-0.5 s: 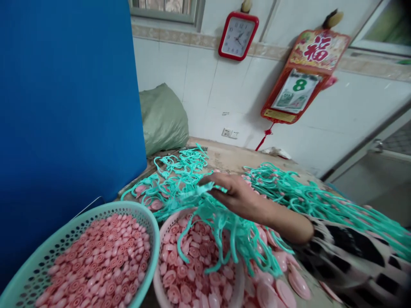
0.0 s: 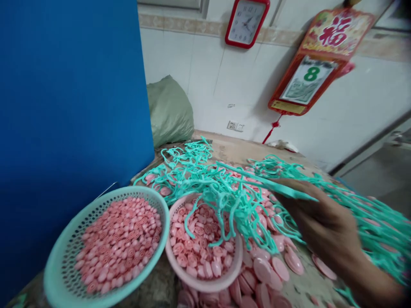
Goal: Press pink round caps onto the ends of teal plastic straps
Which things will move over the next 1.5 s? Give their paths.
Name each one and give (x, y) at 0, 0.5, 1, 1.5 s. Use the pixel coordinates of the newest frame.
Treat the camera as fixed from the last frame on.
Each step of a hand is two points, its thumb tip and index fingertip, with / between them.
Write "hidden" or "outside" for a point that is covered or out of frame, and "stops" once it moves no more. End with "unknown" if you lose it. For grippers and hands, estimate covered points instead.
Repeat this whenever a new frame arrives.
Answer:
teal plastic strap: (279, 189) outside outside (322, 306)
right hand: (281, 199)/(276, 183) outside outside outside

